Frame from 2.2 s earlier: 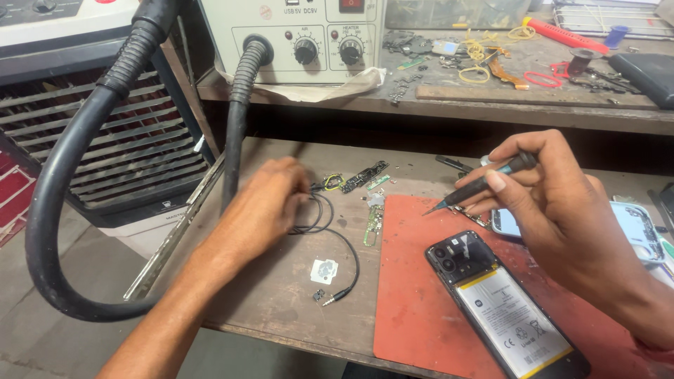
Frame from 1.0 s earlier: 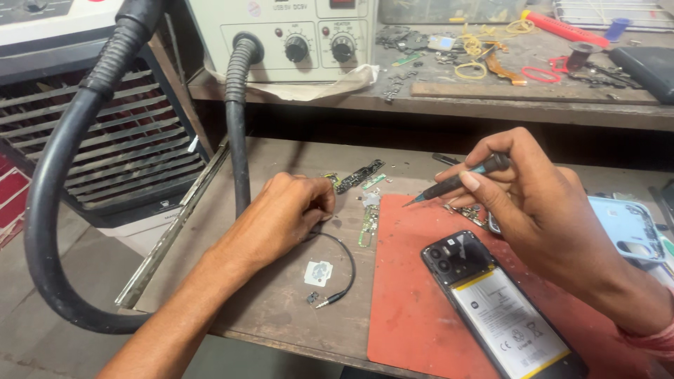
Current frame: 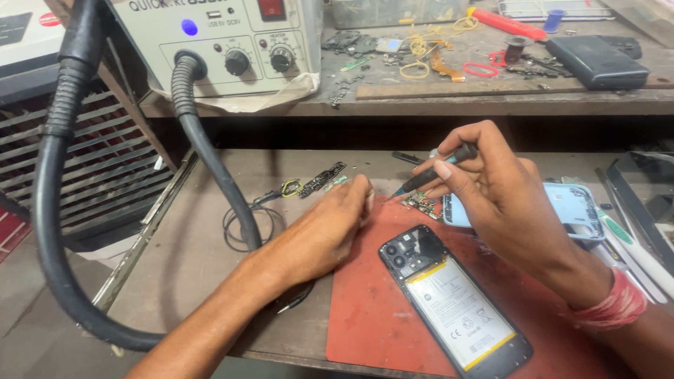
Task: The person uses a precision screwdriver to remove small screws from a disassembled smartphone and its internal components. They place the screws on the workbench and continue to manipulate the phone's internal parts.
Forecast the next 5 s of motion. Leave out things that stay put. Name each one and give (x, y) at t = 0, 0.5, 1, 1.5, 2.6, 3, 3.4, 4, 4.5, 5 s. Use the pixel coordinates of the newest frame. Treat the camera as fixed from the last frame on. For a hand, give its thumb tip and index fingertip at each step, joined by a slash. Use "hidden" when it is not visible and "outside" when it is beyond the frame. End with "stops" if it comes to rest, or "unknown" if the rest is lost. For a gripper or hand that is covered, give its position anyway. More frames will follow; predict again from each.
olive green circuit board: (287, 188) (287, 188) (287, 188) (287, 188) (287, 188) (294, 185) (290, 168) (284, 183) hidden hidden
left hand: (349, 223)/(358, 208) (352, 215)/(358, 184) (363, 223)/(366, 193) (294, 186)/(294, 162) (252, 207)/(273, 188) (286, 191)/(287, 152) (261, 181)/(266, 144) (269, 194)/(274, 157) (255, 195)/(264, 166) (281, 196)/(283, 156)
right hand: (443, 164)/(446, 153) (444, 166)/(446, 155) (445, 169)/(447, 158) (448, 171)/(448, 160) (446, 172)/(448, 162) (445, 176)/(445, 165) stops

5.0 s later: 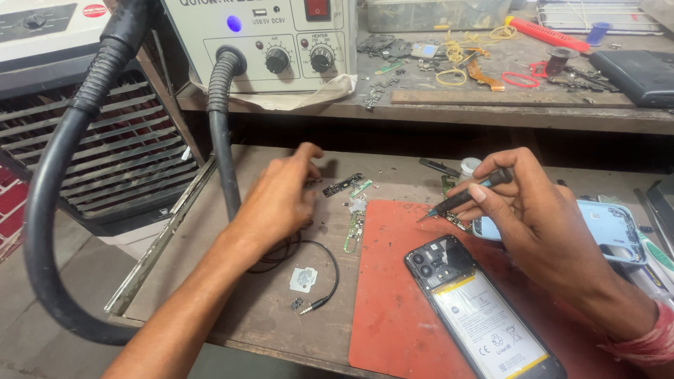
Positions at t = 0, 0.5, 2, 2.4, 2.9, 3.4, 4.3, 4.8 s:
black and blue precision screwdriver: (467, 196) (466, 197) (465, 198) (467, 198) (466, 197) (468, 197) (521, 170) (522, 167)
long black circuit board: (342, 185) (333, 182) hidden hidden hidden hidden hidden (303, 193)
small green circuit strip: (360, 188) (360, 188) (342, 183) (337, 186) (331, 189) (326, 192) stops
small silver metal shield: (357, 205) (357, 205) (357, 205) (356, 204) (344, 203) stops
left hand: (308, 194)/(314, 155) (320, 186)/(326, 156) (316, 190)/(342, 147) (346, 211)/(377, 170) (320, 202)/(352, 158) (310, 210)/(327, 183) (326, 188)/(340, 175) (363, 211)/(375, 198)
right hand: (480, 188)/(480, 177) (482, 189)/(480, 178) (481, 189)/(479, 181) (482, 189)/(481, 181) (482, 189)/(479, 181) (483, 189)/(481, 178) (535, 153)/(539, 126) (535, 153)/(540, 128)

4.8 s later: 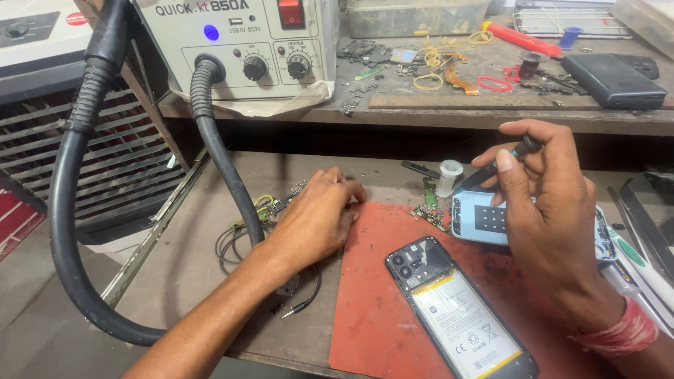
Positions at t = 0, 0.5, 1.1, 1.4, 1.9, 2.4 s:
black and blue precision screwdriver: (493, 168) (443, 190) (454, 191) (467, 190) (447, 203) (443, 223)
red rubber work mat: (408, 310) (409, 308) (404, 307) (401, 301) (398, 297) (402, 294)
left hand: (346, 215)/(358, 201) (366, 225)/(378, 214) (390, 258)/(384, 254) (380, 261)/(371, 261) (382, 267)/(376, 267) (394, 283)/(387, 277)
right hand: (504, 155)/(509, 131) (459, 184)/(460, 173) (463, 182)/(465, 166) (483, 170)/(489, 159) (457, 200)/(454, 181) (447, 225)/(438, 207)

